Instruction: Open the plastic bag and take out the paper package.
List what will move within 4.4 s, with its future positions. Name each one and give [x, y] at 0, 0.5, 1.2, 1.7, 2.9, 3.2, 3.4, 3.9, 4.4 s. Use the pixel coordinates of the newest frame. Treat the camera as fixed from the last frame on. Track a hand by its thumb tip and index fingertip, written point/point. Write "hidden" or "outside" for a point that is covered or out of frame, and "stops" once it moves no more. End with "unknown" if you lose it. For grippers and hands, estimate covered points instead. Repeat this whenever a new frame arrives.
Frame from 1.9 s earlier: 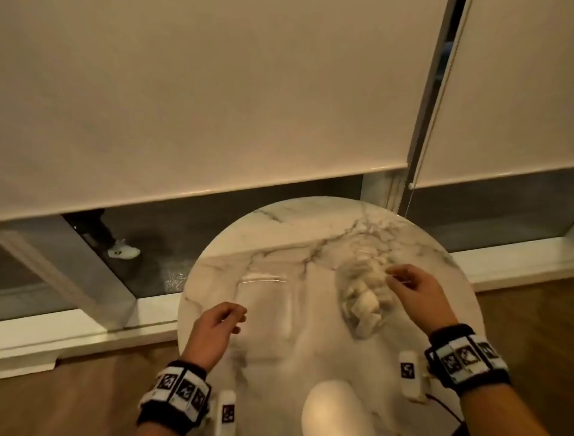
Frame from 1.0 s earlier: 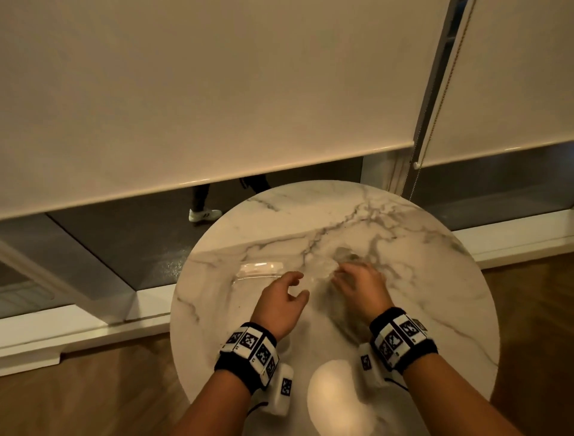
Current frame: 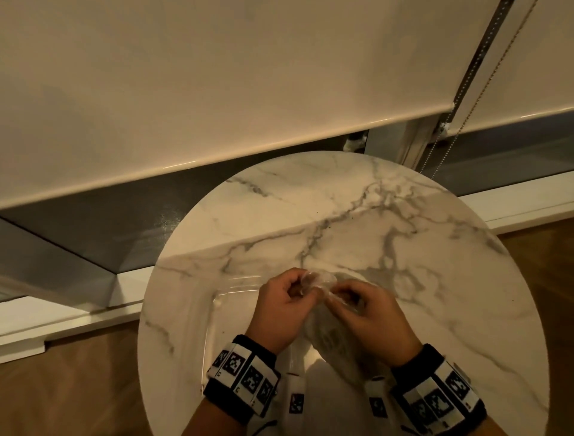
clear plastic bag of tea bags: [332, 328] [336, 332] [356, 367] [367, 404] [375, 420] [360, 393] [362, 310] [400, 312] [397, 309]
left hand: [318, 286]/[322, 279] [310, 281]/[324, 275] [342, 330]/[338, 296] [343, 346]/[351, 366] [368, 378]/[354, 332] [349, 314]/[348, 325] [311, 243]/[319, 249] [350, 301]/[345, 291] [377, 347]/[382, 369]
right hand: [327, 298]/[327, 297] [322, 297]/[319, 272] [341, 327]/[346, 316] [352, 365]/[353, 336] [364, 347]/[373, 361] [369, 311]/[392, 336] [406, 252]/[397, 258] [404, 371]/[398, 358] [434, 321]/[480, 272]

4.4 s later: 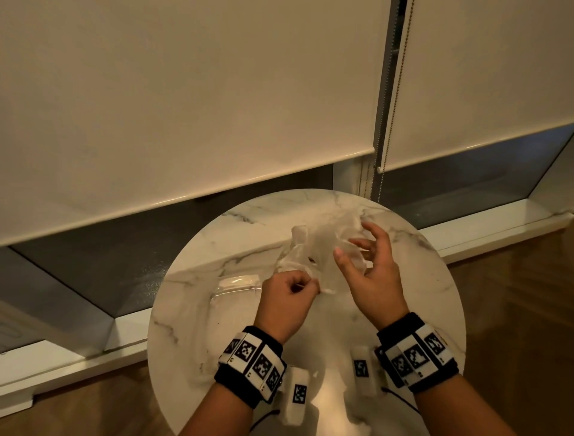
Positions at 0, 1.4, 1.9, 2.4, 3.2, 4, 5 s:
clear plastic bag of tea bags: [323, 253] [313, 257] [316, 267] [318, 275] [341, 283] [329, 287] [325, 281]
left hand: [315, 281]/[318, 294] [294, 317]/[318, 265] unknown
right hand: [338, 251]/[360, 223] [324, 280]/[312, 286] unknown

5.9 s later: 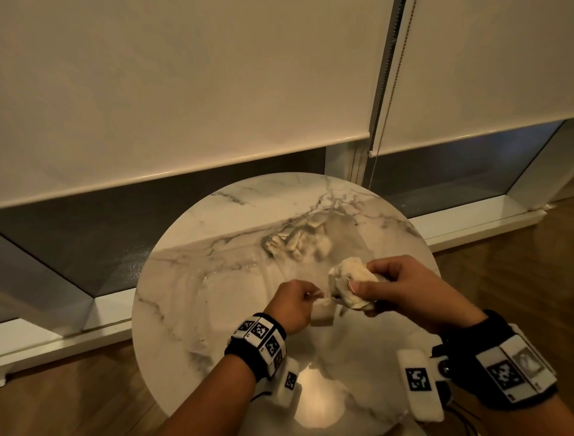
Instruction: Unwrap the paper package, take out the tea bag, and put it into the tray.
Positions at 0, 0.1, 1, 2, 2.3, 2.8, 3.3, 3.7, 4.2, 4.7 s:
clear plastic tray: [233, 306] [233, 306] [233, 306] [239, 303] [249, 319] [251, 333] stops
bunch of white tea bags: [351, 282] [349, 271] [252, 278] [198, 315] [200, 326] [221, 328] [231, 327] [221, 324] [206, 323] [187, 325]
white tea bag: hidden hidden hidden hidden hidden hidden [228, 297] [221, 293] [214, 283] [219, 293]
white tea bag: hidden hidden hidden hidden hidden hidden hidden hidden [199, 286] [177, 295]
left hand: [319, 297]/[321, 301] [320, 308]/[328, 308] [219, 270]/[261, 266] [193, 293]/[199, 291] [194, 305]/[201, 304] [218, 305]/[232, 305] [224, 301]/[240, 296] [216, 301]/[228, 297] [200, 298]/[208, 297] [178, 304]/[187, 301]
right hand: [354, 289]/[347, 287] [359, 276]/[346, 274] [250, 276]/[248, 271] [270, 303]/[270, 294] [290, 318]/[288, 307] [226, 312]/[232, 294] [221, 288]/[222, 292] [215, 290]/[220, 283] [221, 292]/[221, 289] [220, 296]/[217, 289]

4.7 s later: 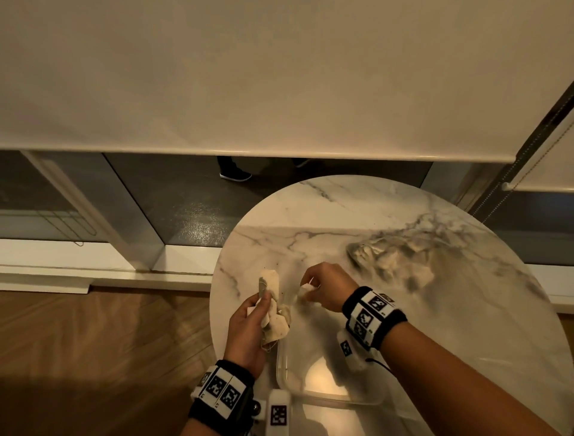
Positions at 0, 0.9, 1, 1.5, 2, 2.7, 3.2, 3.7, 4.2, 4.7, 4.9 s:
bunch of white tea bags: [273, 316] [273, 319] [274, 318] [299, 336] [268, 335] [253, 326] [253, 326] [256, 326] [259, 329] [265, 330] [272, 330]
white tea bag: [269, 282] [268, 285] [269, 284] [301, 292] [305, 291] [302, 293] [302, 296] [302, 289] stops
left hand: [269, 292]/[275, 291] [268, 297]/[273, 296] [269, 296]/[275, 295] [301, 312]/[306, 305] [270, 309]/[269, 299] [250, 299]/[251, 289] [245, 300]/[249, 287] [248, 299]/[252, 290] [254, 303]/[257, 294] [254, 300]/[266, 301] [263, 303]/[275, 293]
right hand: [305, 296]/[302, 286] [307, 280]/[304, 271] [304, 274]/[305, 265] [304, 285]/[303, 288] [312, 286]/[310, 283] [310, 301]/[311, 302] [303, 295]/[304, 295] [304, 280]/[318, 286] [308, 301]/[314, 299] [292, 290]/[300, 305] [284, 311]/[300, 313]

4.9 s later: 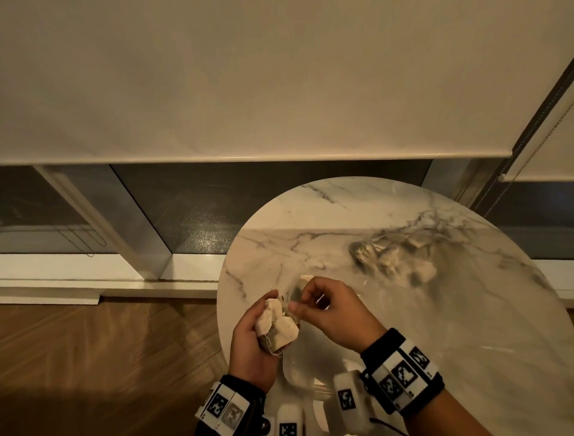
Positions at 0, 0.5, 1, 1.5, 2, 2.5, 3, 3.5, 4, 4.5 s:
bunch of white tea bags: [277, 325] [281, 322] [276, 322] [257, 325] [250, 326] [250, 325] [256, 323] [275, 319] [281, 326] [282, 327]
white tea bag: hidden [287, 328] [301, 304] [316, 303] [305, 297] [302, 292] stops
left hand: [267, 299]/[278, 290] [275, 297]/[282, 288] [275, 306]/[274, 294] [257, 310]/[256, 300] [247, 312]/[251, 298] [248, 311]/[252, 298] [254, 309]/[257, 296] [268, 306]/[273, 291] [274, 302]/[287, 291] [272, 303]/[290, 295]
right hand: [287, 306]/[303, 308] [292, 327]/[303, 327] [307, 296]/[307, 290] [315, 298]/[316, 300] [306, 290]/[306, 291] [302, 283]/[307, 283] [307, 290]/[316, 286] [280, 307]/[296, 303] [281, 306]/[288, 300] [287, 300]/[290, 302]

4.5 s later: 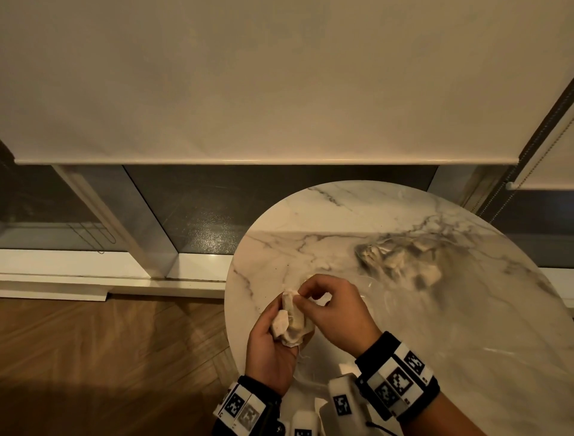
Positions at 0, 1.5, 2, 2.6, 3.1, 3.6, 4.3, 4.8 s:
bunch of white tea bags: [290, 325] [253, 326] [250, 323] [257, 325] [261, 326] [264, 326] [279, 327] [287, 329]
white tea bag: [291, 305] [316, 302] [307, 304] [309, 299] stops
left hand: [281, 300]/[298, 294] [243, 308]/[254, 296] [238, 305]/[251, 294] [246, 307]/[258, 296] [250, 309]/[262, 299] [258, 309]/[268, 299] [274, 306]/[283, 295] [286, 309]/[294, 299]
right hand: [296, 298]/[299, 299] [318, 294]/[316, 296] [311, 299]/[312, 298] [302, 313]/[320, 306] [306, 299]/[319, 291] [306, 299]/[319, 292] [293, 305]/[309, 316] [278, 334]/[287, 335]

